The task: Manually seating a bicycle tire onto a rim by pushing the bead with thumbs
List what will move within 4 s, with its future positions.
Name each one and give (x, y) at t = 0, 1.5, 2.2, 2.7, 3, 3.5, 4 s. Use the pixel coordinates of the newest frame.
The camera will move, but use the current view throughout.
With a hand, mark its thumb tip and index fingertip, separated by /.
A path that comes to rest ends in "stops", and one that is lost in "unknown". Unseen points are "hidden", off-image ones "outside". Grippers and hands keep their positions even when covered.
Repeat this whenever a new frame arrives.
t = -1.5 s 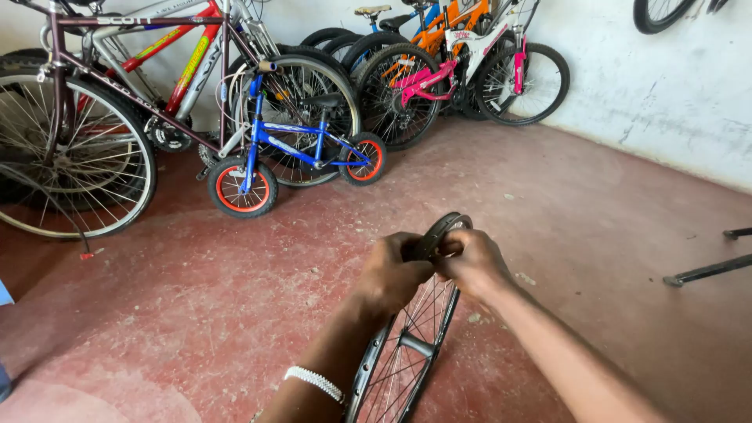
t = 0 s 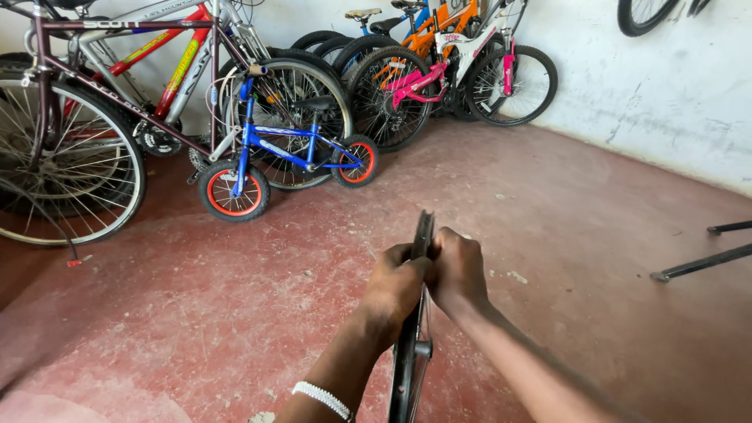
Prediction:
small round metal spoke wrench: hidden hidden (411, 269) hidden hidden hidden (420, 283)
left hand: (435, 266)/(431, 253) (421, 266)/(420, 269) (398, 280)/(408, 256) (443, 277)/(426, 242) (442, 275)/(424, 249) (433, 267)/(404, 238) (401, 251)/(400, 246)
right hand: (428, 266)/(434, 260) (432, 242)/(426, 245) (398, 286)/(404, 264) (421, 266)/(442, 262) (432, 266)/(437, 262) (435, 264)/(440, 262) (425, 284)/(426, 289)

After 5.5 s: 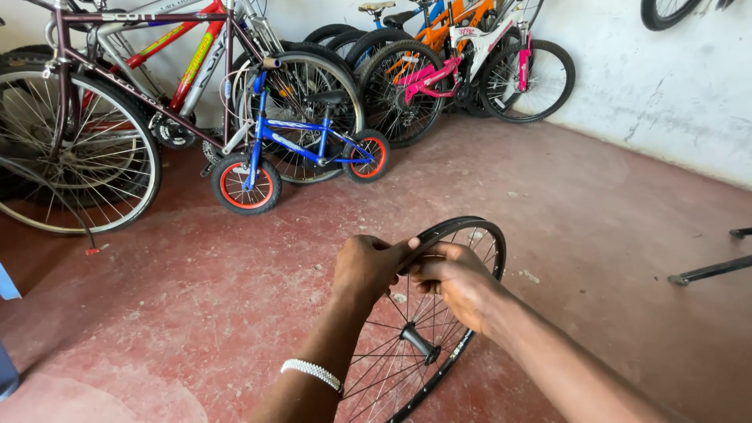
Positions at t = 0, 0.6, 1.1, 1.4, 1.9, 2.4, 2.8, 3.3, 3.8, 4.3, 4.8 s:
left hand: (409, 250)/(401, 266) (417, 250)/(405, 261) (412, 249)/(411, 265) (412, 254)/(414, 271) (409, 253)/(408, 276) (406, 247)/(399, 255) (401, 247)/(394, 253) (401, 245)/(396, 252) (401, 248)/(393, 257) (412, 249)/(402, 268) (434, 256)/(412, 264)
right hand: (410, 270)/(409, 258) (422, 249)/(436, 269) (409, 244)/(426, 261) (415, 259)/(427, 263) (417, 263)/(422, 259) (418, 282)/(423, 274) (412, 284)/(410, 275) (415, 279)/(404, 266) (416, 279)/(406, 262) (404, 282)/(416, 277) (432, 254)/(429, 277)

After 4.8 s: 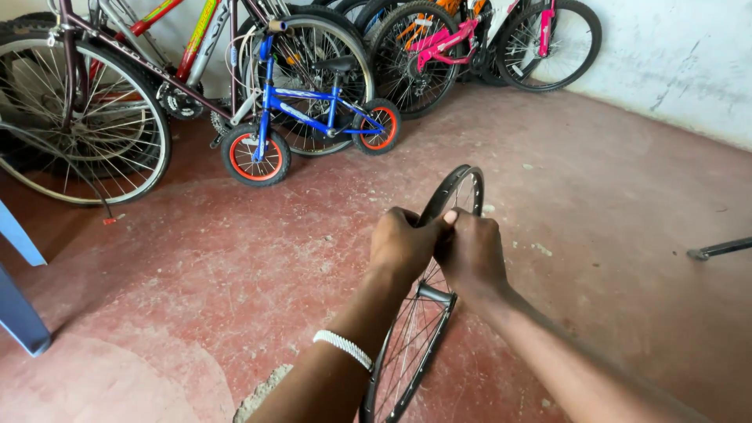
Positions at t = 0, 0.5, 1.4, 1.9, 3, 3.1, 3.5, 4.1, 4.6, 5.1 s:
black spoked bicycle wheel without tire: (434, 295) (434, 293) (410, 317) (427, 317) (406, 313) (408, 312) (408, 309) (415, 312) stops
small round metal spoke wrench: hidden hidden hidden hidden (429, 218) (428, 217) (425, 212) (442, 244) (431, 227) hidden
left hand: (446, 222)/(423, 231) (435, 227)/(422, 226) (442, 213)/(431, 209) (453, 216)/(445, 213) (423, 212)/(419, 201) (426, 214)/(425, 208) (407, 214)/(406, 203) (422, 217)/(424, 202) (435, 216)/(436, 199) (426, 223)/(431, 203)
right hand: (444, 219)/(441, 243) (439, 223)/(434, 239) (439, 215)/(433, 235) (438, 214)/(444, 225) (414, 222)/(429, 225) (424, 220)/(434, 224) (415, 222)/(434, 219) (446, 244)/(456, 233) (437, 229)/(450, 219) (434, 225)/(436, 216)

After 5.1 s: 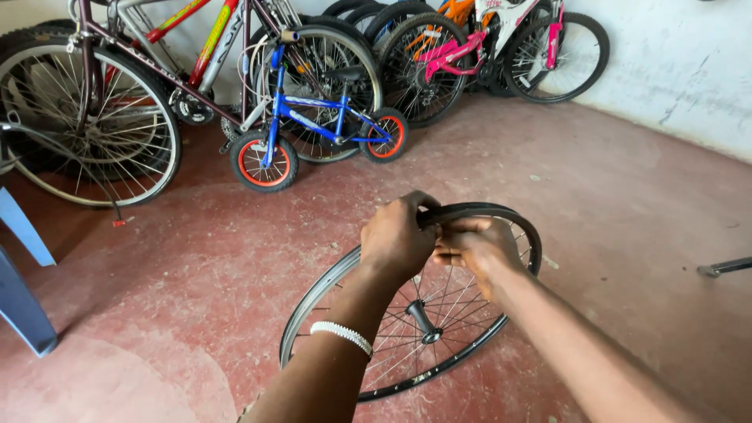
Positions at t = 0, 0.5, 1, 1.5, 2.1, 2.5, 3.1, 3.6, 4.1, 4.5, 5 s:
left hand: (433, 233)/(438, 213) (432, 229)/(440, 214) (429, 227)/(438, 212) (431, 228)/(430, 212) (447, 220)/(447, 218) (432, 214)/(434, 213) (445, 223)/(439, 230) (414, 231)/(393, 230) (413, 233)/(413, 222) (453, 227)/(426, 225) (434, 225)/(415, 225)
right hand: (440, 235)/(442, 227) (438, 238)/(427, 228) (432, 243)/(423, 231) (424, 241)/(422, 237) (452, 221)/(450, 222) (445, 231)/(443, 226) (449, 218)/(448, 234) (429, 233)/(429, 222) (413, 239)/(416, 236) (456, 227)/(448, 246) (431, 243)/(421, 246)

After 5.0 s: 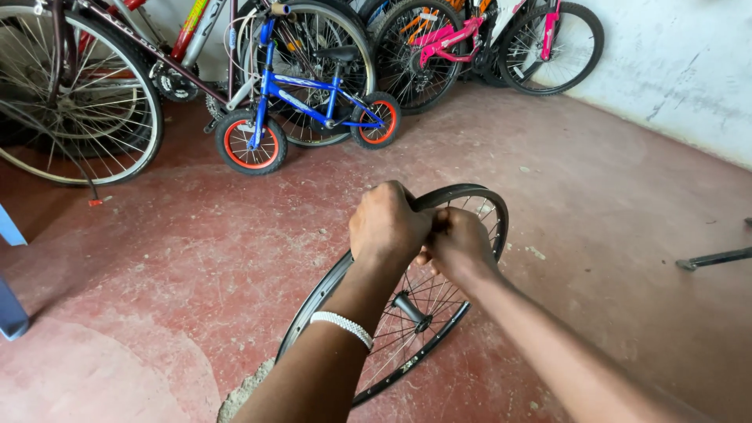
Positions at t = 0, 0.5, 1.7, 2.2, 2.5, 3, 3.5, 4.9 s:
black spoked bicycle wheel without tire: (411, 310) (414, 310) (416, 313) (417, 313) (417, 316) (409, 310) (413, 314) (427, 308)
left hand: (430, 216)/(410, 215) (429, 216)/(423, 209) (424, 226)/(412, 219) (419, 227)/(419, 222) (426, 225)/(413, 212) (406, 219)/(405, 210) (412, 222)/(416, 210) (436, 214)/(429, 206)
right hand: (425, 234)/(415, 236) (431, 240)/(422, 219) (421, 234)/(423, 249) (438, 231)/(434, 242) (443, 251)/(425, 246) (430, 259)/(454, 246) (419, 251)/(425, 262) (444, 212)/(454, 226)

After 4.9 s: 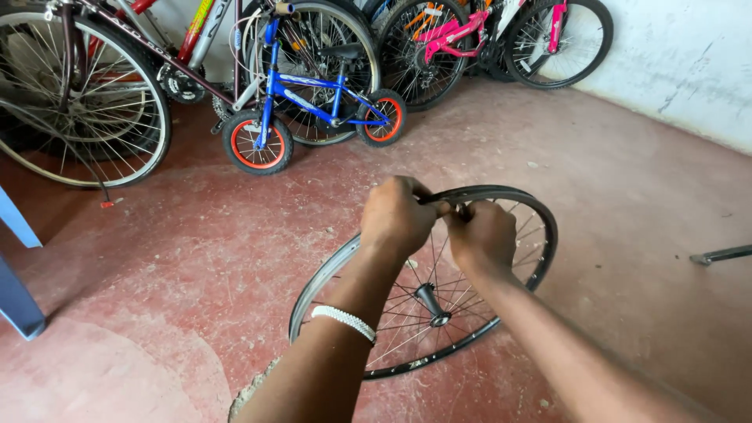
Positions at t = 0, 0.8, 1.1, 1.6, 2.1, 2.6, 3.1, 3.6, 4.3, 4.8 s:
black spoked bicycle wheel without tire: (431, 304) (431, 303) (430, 303) (434, 304) (430, 303) (433, 307) (429, 296) (437, 296) (445, 307) (447, 309)
small round metal spoke wrench: (461, 210) (443, 226) (434, 240) (429, 229) hidden hidden hidden hidden hidden hidden
left hand: (439, 210)/(432, 202) (434, 208)/(426, 201) (430, 209)/(428, 201) (436, 211)/(435, 203) (427, 219)/(427, 213) (443, 220)/(431, 215) (422, 216)/(430, 199) (439, 218)/(435, 199) (464, 223)/(455, 209) (471, 225)/(464, 215)
right hand: (447, 208)/(457, 222) (437, 233)/(448, 233) (437, 238)/(441, 229) (430, 225)/(431, 220) (429, 237)/(437, 224) (438, 230)/(442, 229) (426, 232)/(434, 213) (426, 234)/(433, 219) (465, 223)/(471, 233) (463, 219)/(474, 229)

